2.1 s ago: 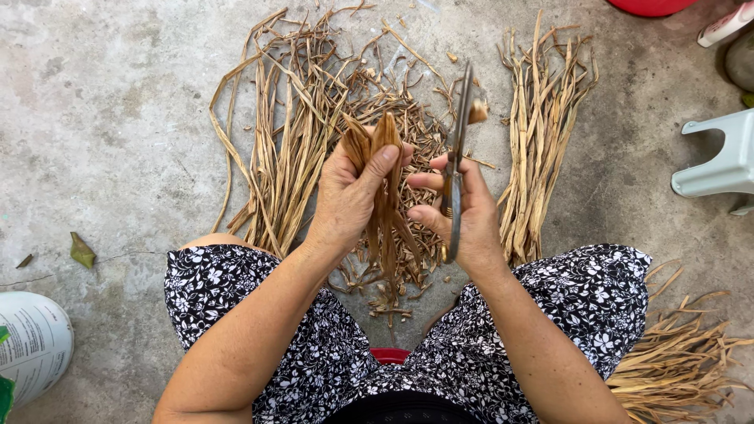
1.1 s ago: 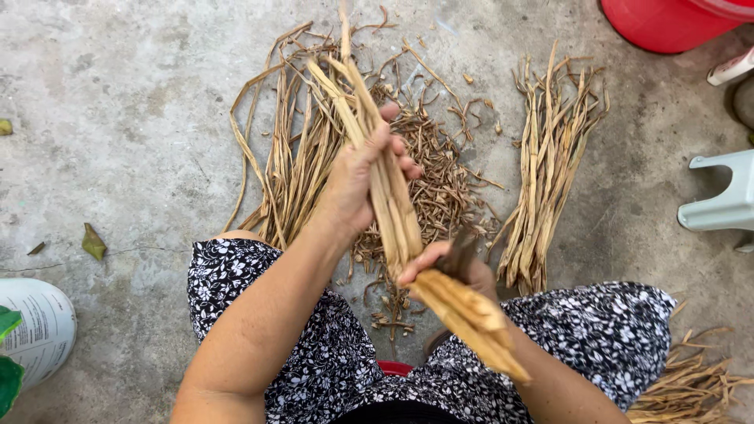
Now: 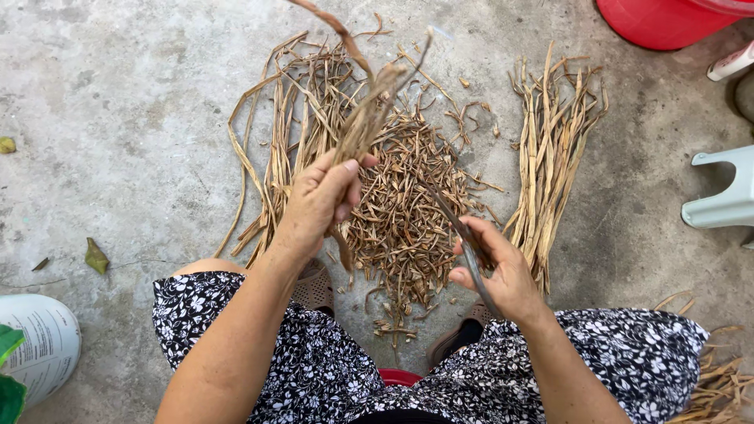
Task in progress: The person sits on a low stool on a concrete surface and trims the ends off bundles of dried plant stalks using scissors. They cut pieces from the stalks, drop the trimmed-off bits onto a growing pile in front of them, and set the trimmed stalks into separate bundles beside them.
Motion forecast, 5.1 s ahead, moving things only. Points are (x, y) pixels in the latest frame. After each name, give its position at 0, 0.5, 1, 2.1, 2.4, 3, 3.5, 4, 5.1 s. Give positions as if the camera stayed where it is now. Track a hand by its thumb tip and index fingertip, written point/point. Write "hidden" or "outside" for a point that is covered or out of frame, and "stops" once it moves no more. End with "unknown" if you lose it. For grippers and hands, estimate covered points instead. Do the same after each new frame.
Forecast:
metal scissors: (468, 239) (457, 228) (489, 209) (455, 209) (460, 204) (468, 209) (449, 196) (387, 244) outside
bunch of dried stalks: (344, 159) (354, 191) (353, 189) (326, 200) (321, 197) (310, 190) (317, 187) (339, 157) (409, 153)
left hand: (352, 163)/(372, 161) (377, 195)/(390, 194) (372, 199)/(376, 201) (344, 213)/(363, 210) (339, 209)/(359, 204) (321, 197)/(342, 194) (330, 198)/(350, 197) (342, 158)/(366, 159) (427, 162)/(430, 170)
right hand: (452, 275)/(461, 223) (438, 259)/(443, 217) (458, 243)/(482, 195) (470, 228)/(431, 213) (467, 217)/(436, 207) (475, 217)/(439, 219) (449, 208)/(426, 214) (353, 281)/(364, 223) outside

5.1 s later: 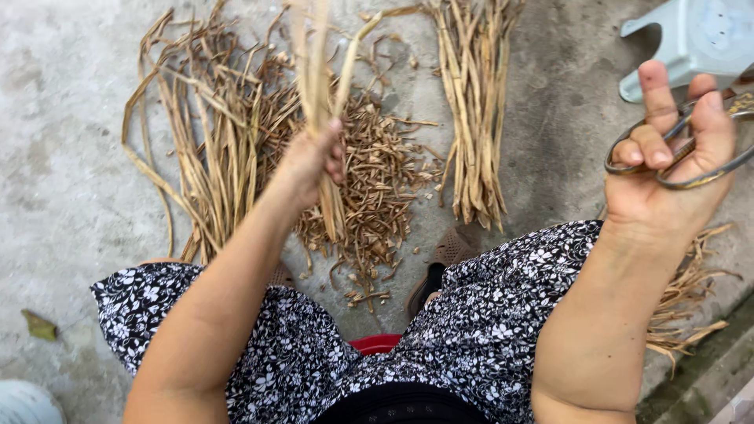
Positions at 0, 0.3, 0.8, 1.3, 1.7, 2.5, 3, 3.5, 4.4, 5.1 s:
metal scissors: (705, 124) (725, 133) (707, 148) (700, 129) (592, 154) (524, 70) (543, 77) (519, 70) (531, 68) (498, 61)
bunch of dried stalks: (318, 118) (337, 13) (451, 111) (468, 123) hidden hidden hidden hidden hidden hidden
bunch of a few dried stalks: hidden hidden hidden hidden hidden hidden hidden (213, 208) (176, 196) (342, 158)
left hand: (339, 121)/(346, 129) outside (473, 165)/(447, 136) (455, 204)/(454, 190) (245, 190)/(230, 182) (234, 222)/(232, 223) (247, 231)/(234, 234) (235, 222)/(230, 224) (179, 189)/(180, 186) (359, 173)/(359, 159)
right hand: (713, 104)/(697, 103) (696, 152)/(688, 136) (682, 189)/(668, 150) (695, 163)/(666, 141) (623, 151)/(604, 134) (523, 86)/(509, 74) (531, 113)/(523, 94) (507, 97)/(500, 83) (521, 106)/(514, 89) (490, 91)/(482, 78)

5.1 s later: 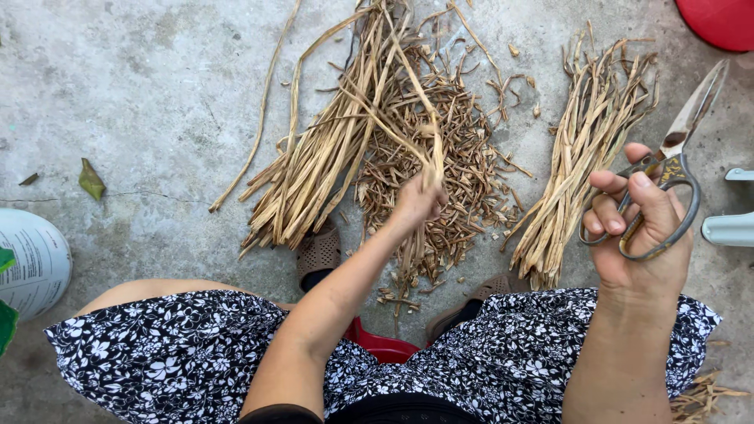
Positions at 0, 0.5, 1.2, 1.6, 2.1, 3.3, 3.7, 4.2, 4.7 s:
metal scissors: (667, 159) (569, 166) (582, 157) (619, 176) (650, 179) (598, 182) (527, 184) stops
bunch of a few dried stalks: (431, 165) (391, 127) (471, 175) (537, 210) (492, 190) (481, 193) (464, 174) (469, 185) (469, 189)
left hand: (441, 186)/(445, 173) (385, 89)/(386, 58) (489, 166)/(513, 181) (552, 245)/(573, 165) (511, 188)/(529, 186) (508, 191)/(513, 181) (478, 151)/(482, 138) (489, 168)/(494, 157) (490, 167)/(495, 156)
right hand: (643, 182)/(637, 165) (549, 179)/(544, 162) (519, 180)/(563, 152) (556, 209)/(603, 170) (585, 191)/(621, 164) (531, 194)/(592, 149) (477, 214)/(529, 154) (476, 219)/(525, 158) (495, 200)/(512, 174)

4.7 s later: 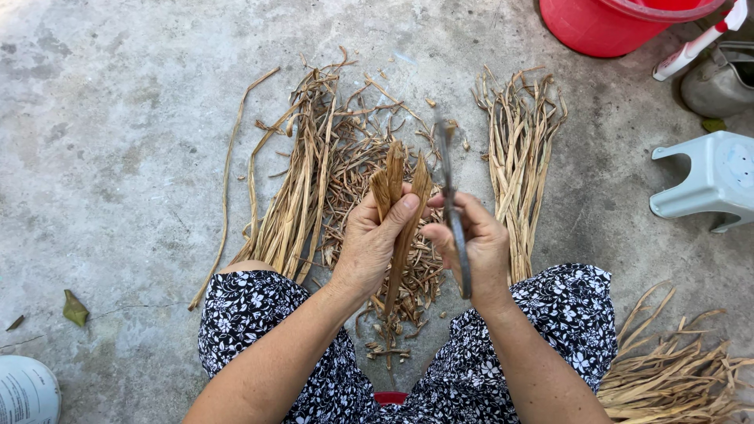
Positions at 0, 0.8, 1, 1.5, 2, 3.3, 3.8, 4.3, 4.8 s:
metal scissors: (451, 206) (497, 182) (511, 179) (473, 201) (431, 215) (488, 189) (488, 196) (443, 212) (425, 221)
bunch of a few dried stalks: (398, 224) (422, 234) (409, 240) (394, 228) (382, 228) (415, 232) (417, 229) (392, 233) (386, 229)
left hand: (408, 201)/(413, 191) (421, 214)/(433, 182) (406, 204)/(421, 198) (418, 209)/(421, 200) (411, 203)/(413, 201) (426, 213)/(430, 212) (438, 234)/(424, 209) (407, 207)/(411, 201) (400, 199)/(400, 199)
right hand: (425, 227)/(436, 202) (451, 211)/(471, 178) (461, 215)/(476, 177) (429, 230)/(452, 183) (398, 245)/(425, 195) (445, 220)/(459, 186) (445, 219)/(463, 187) (408, 243)/(438, 188) (393, 256)/(418, 204)

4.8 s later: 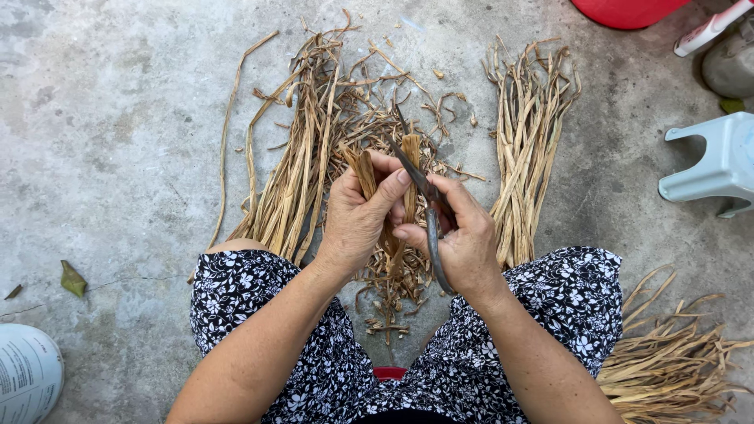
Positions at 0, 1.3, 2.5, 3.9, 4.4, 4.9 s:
metal scissors: (429, 198) (506, 176) (460, 216) (410, 219) (432, 202) (422, 187)
bunch of a few dried stalks: (389, 206) (474, 162) (335, 191) (312, 203) (313, 202) (319, 214)
left hand: (403, 175)/(404, 175) (393, 164)/(403, 157) (339, 149)/(362, 139) (319, 168)/(355, 167) (318, 177)/(353, 182) (320, 193)/(360, 205)
right hand: (395, 233)/(422, 180) (454, 172)/(478, 144) (435, 255)/(436, 213) (419, 236)/(390, 224) (440, 208)/(407, 216) (440, 189)/(400, 200)

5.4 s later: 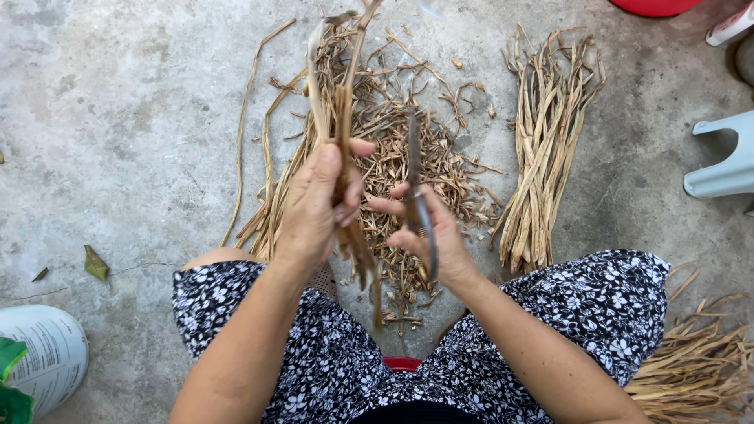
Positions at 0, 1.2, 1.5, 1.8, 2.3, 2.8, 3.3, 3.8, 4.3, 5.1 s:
metal scissors: (416, 198) outside outside outside outside (697, 267) (634, 138) (618, 122) (453, 168) (521, 133)
bunch of a few dried stalks: (337, 171) (421, 91) (498, 44) (523, 148) (507, 188) hidden hidden hidden hidden hidden
bunch of dried stalks: hidden hidden hidden hidden hidden hidden (289, 192) (263, 127) (407, 172) (448, 189)
left hand: (329, 147)/(368, 149) (429, 84)/(437, 92) (536, 6)/(529, 17) (534, 179)/(519, 155) (507, 247)/(502, 217) (307, 196)/(294, 190) (298, 210)/(290, 209) (256, 89)/(263, 97) (401, 136)/(423, 132) (460, 207)/(468, 182)
right hand: (388, 235)/(393, 197) outside outside outside outside/(751, 273) (747, 252)/(716, 238) (640, 151)/(607, 150) (570, 150)/(582, 124) (407, 214)/(441, 146) (477, 179)/(506, 132)

